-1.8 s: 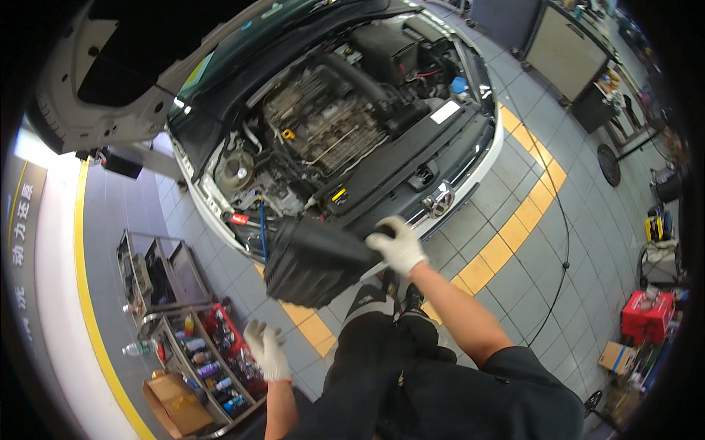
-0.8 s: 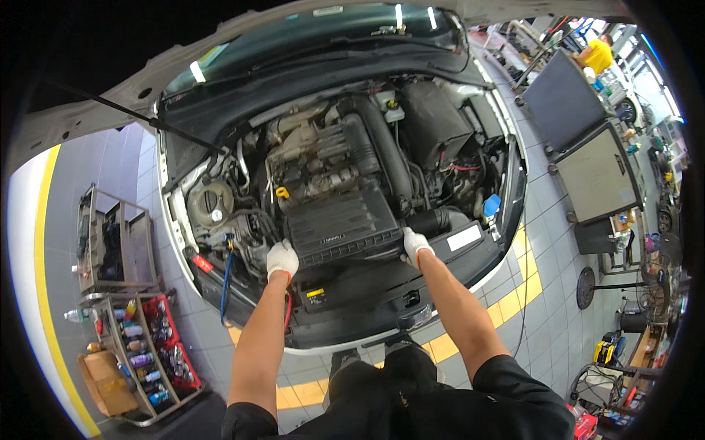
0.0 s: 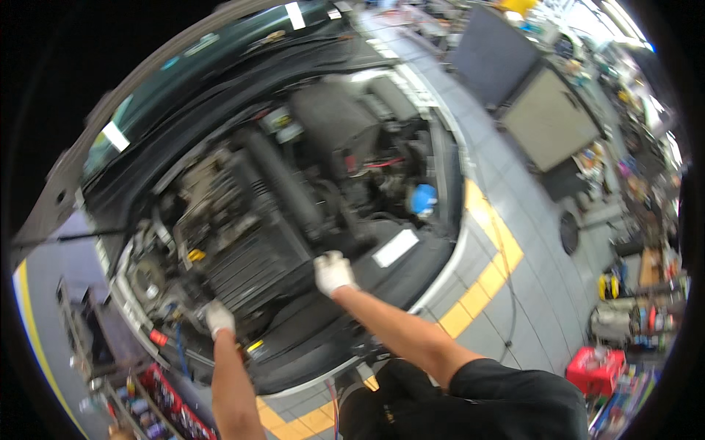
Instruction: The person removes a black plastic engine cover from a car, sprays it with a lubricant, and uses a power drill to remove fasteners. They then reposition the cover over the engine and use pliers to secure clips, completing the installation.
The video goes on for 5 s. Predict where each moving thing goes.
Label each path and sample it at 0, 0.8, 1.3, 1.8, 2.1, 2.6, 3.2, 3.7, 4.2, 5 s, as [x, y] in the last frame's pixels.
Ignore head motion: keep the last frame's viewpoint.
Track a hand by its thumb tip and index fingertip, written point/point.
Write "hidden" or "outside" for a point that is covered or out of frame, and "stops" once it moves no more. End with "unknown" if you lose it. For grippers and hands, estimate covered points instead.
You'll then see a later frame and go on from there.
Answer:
red-handled hose clamp pliers: hidden hidden [76, 329] [76, 329] [76, 329] [78, 326] [71, 325] [124, 400] outside [343, 416]
left hand: [221, 304]/[218, 302] outside outside outside [128, 396]/[132, 396] [79, 326]/[79, 325] [70, 325]/[70, 325] [128, 399]/[126, 397] outside [330, 424]/[332, 413]
right hand: [317, 258]/[326, 255] [352, 333]/[352, 320] [242, 421]/[236, 407] [189, 391]/[193, 380] [126, 342]/[130, 336] [187, 369]/[188, 363] [152, 400]/[164, 401] [158, 423]/[158, 414] outside [358, 436]/[357, 417]

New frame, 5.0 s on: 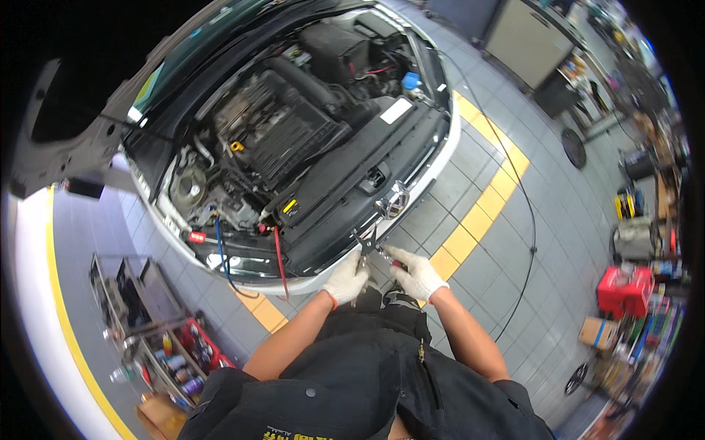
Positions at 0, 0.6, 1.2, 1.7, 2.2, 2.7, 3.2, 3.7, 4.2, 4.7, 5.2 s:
red-handled hose clamp pliers: [374, 250] [338, 138] [315, 106] [305, 97] [306, 106] [304, 95] [308, 86] [310, 78] [290, 83] [296, 79] [300, 73]
left hand: [364, 271]/[365, 261] [339, 146]/[332, 149] [315, 108]/[319, 111] [313, 108]/[317, 106] [306, 109]/[310, 111] [303, 99]/[309, 94] [310, 91]/[313, 89] [314, 87]/[320, 84] [312, 98]/[297, 113] [309, 94]/[301, 113] [309, 93]/[299, 111]
right hand: [392, 269]/[388, 248] [353, 153]/[343, 134] [340, 106]/[336, 102] [320, 102]/[309, 89] [327, 106]/[323, 102] [301, 104]/[313, 91] [304, 98]/[329, 83] [325, 76]/[329, 75] [314, 73]/[323, 65] [317, 69]/[323, 62] [320, 60]/[326, 62]

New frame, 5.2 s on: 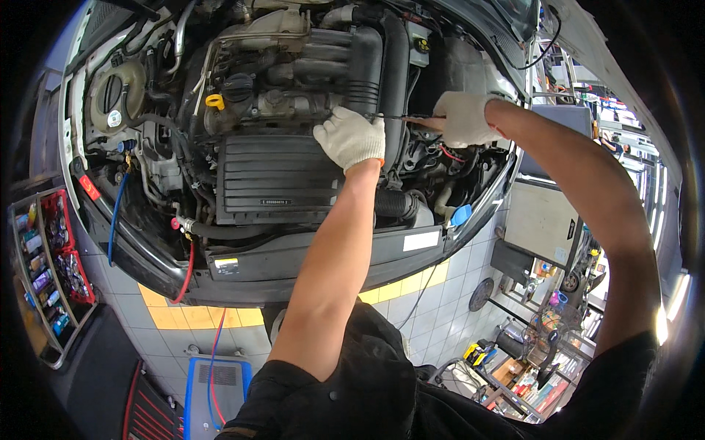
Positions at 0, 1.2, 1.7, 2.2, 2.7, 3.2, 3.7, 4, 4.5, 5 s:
red-handled hose clamp pliers: [415, 120] [420, 122] [421, 124] [425, 124] [414, 128] [420, 116] [421, 112] [424, 118] [492, 83] [488, 110]
left hand: [379, 119]/[343, 122] [340, 111]/[337, 112] [342, 108]/[338, 107] [347, 113]/[333, 107] [348, 115]/[339, 109] [348, 106]/[333, 100] [347, 100]/[336, 97] [343, 103]/[332, 99] [233, 164]/[205, 154] [220, 157]/[213, 170]
right hand: [450, 135]/[448, 137] [451, 139]/[447, 135] [443, 144]/[446, 144] [454, 147]/[444, 143] [432, 146]/[446, 148] [437, 133]/[446, 120] [437, 125]/[446, 115] [453, 145]/[445, 138] [484, 100]/[495, 94] [375, 212]/[365, 219]

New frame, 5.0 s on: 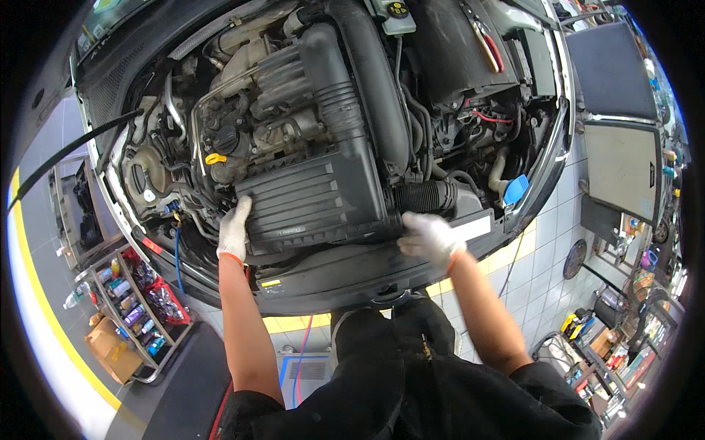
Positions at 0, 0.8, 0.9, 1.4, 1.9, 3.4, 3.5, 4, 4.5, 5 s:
black ribbed plastic engine cover (air filter housing): [311, 200] [283, 205] [292, 204] [287, 212] [302, 196] [306, 192] [304, 193] [301, 210] [284, 201] [283, 201]
left hand: [244, 196]/[249, 204] [215, 213]/[204, 218] [222, 216]/[217, 219] [222, 229]/[212, 238] [226, 206]/[226, 203] [238, 197]/[242, 200] [239, 198]/[245, 199] [229, 221]/[221, 227] [225, 233]/[213, 206] [227, 262]/[228, 227]
right hand: [405, 211]/[403, 217] [352, 206]/[366, 205] [359, 206]/[378, 203] [369, 199]/[375, 204] [367, 198]/[390, 201] [364, 216]/[398, 214] [363, 223]/[399, 224] [377, 216]/[396, 221] [350, 240]/[369, 236] [347, 231]/[316, 255]

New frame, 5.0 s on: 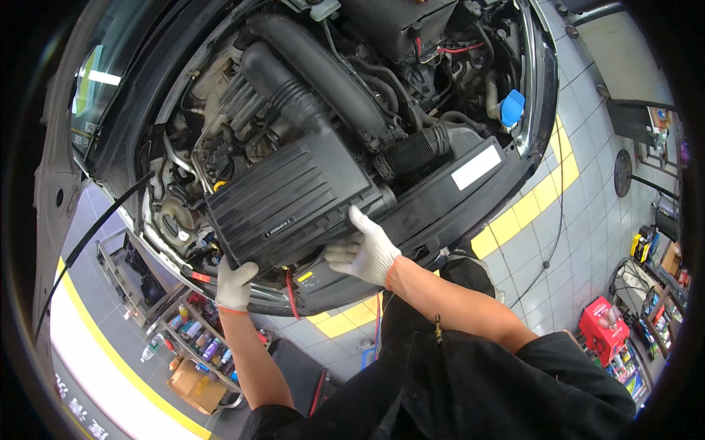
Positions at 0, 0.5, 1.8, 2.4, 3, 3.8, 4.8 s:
black ribbed plastic engine cover (air filter housing): [289, 200] [289, 204] [297, 202] [310, 206] [314, 204] [304, 201] [284, 198]
left hand: [253, 267]/[249, 238] [266, 279]/[254, 240] [273, 243]/[258, 233] [272, 245]/[268, 235] [276, 249]/[272, 240] [281, 240]/[269, 234] [270, 203]/[248, 210]
right hand: [352, 207]/[339, 240] [353, 198]/[338, 208] [377, 158]/[359, 165] [375, 175]/[382, 175] [366, 170]/[374, 169] [376, 167]/[369, 168] [287, 199]/[275, 165]

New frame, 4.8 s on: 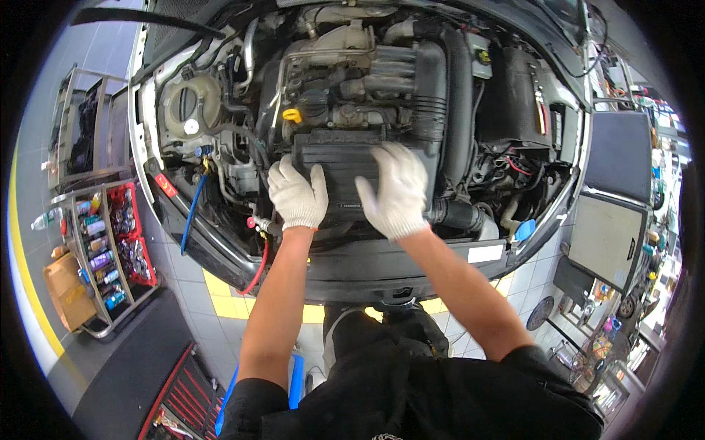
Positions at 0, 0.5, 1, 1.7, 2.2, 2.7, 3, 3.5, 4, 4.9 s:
black ribbed plastic engine cover (air filter housing): [352, 178] [357, 176] [368, 178] [358, 180] stops
red-handled hose clamp pliers: [540, 104] [540, 104] [537, 90] [442, 183] [438, 167] [445, 159] [451, 159] [461, 138] stops
left hand: [317, 168]/[288, 158] [318, 166]/[289, 152] [390, 169]/[375, 139] [442, 185]/[444, 190] [436, 168]/[428, 178] [430, 164]/[427, 179] [448, 168]/[454, 175] [441, 133]/[403, 115] [444, 117]/[410, 117] [442, 125]/[405, 123]
right hand: [359, 182]/[379, 148] [349, 178]/[357, 141] [539, 104]/[558, 100] [446, 198]/[445, 176] [446, 197]/[448, 173] [452, 181]/[455, 160] [450, 189]/[458, 160] [476, 160]/[489, 166] [496, 159]/[499, 155] [482, 152]/[489, 148]

